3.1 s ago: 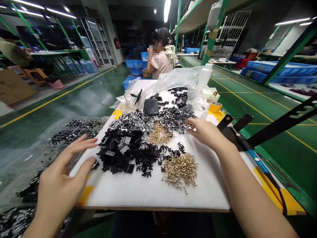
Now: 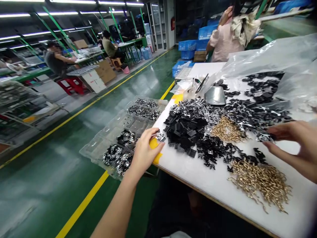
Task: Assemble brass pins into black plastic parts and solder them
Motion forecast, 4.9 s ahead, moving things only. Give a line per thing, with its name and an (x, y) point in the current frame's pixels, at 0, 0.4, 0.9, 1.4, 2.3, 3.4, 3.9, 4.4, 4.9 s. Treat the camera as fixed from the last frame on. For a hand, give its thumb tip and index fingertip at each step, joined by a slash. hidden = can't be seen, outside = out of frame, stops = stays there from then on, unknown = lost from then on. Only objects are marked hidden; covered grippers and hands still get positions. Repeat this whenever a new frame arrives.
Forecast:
small black plastic part: hidden hidden hidden (225, 84) (232, 96) (252, 119) (261, 120) (256, 118) (257, 117)
left hand: (162, 141)/(161, 130) (190, 131)/(191, 118) (280, 136)/(278, 124) (221, 83)/(224, 80) (234, 98)/(236, 87) (256, 125)/(266, 119) (262, 123)/(267, 118) (258, 117)/(258, 113) (258, 119)/(264, 112)
right hand: (266, 145)/(269, 137) (271, 143)/(276, 138) (289, 131)/(285, 128) (211, 124)/(213, 121) (218, 121)/(216, 120) (269, 130)/(260, 122) (270, 127)/(264, 121) (267, 130)/(258, 123) (267, 128)/(264, 119)

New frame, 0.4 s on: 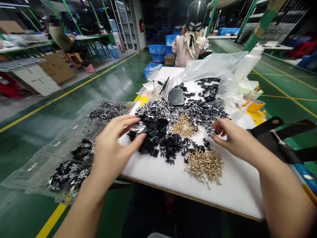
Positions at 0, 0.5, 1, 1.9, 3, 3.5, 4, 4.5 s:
small black plastic part: hidden hidden (171, 91) (178, 102) (194, 120) (199, 120) (196, 118) (196, 118)
left hand: (145, 137)/(144, 124) (212, 131)/(211, 122) (168, 90)/(171, 88) (179, 103)/(180, 94) (196, 124)/(202, 119) (199, 122)/(202, 118) (196, 118)/(197, 114) (196, 119)/(201, 113)
right hand: (212, 136)/(214, 132) (220, 125)/(218, 123) (172, 126)/(173, 123) (175, 123)/(174, 122) (204, 127)/(198, 122) (204, 125)/(200, 121) (203, 127)/(196, 123) (203, 126)/(199, 120)

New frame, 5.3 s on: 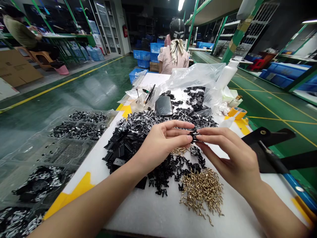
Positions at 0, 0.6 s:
left hand: (195, 138)/(195, 128) (188, 135)/(196, 129)

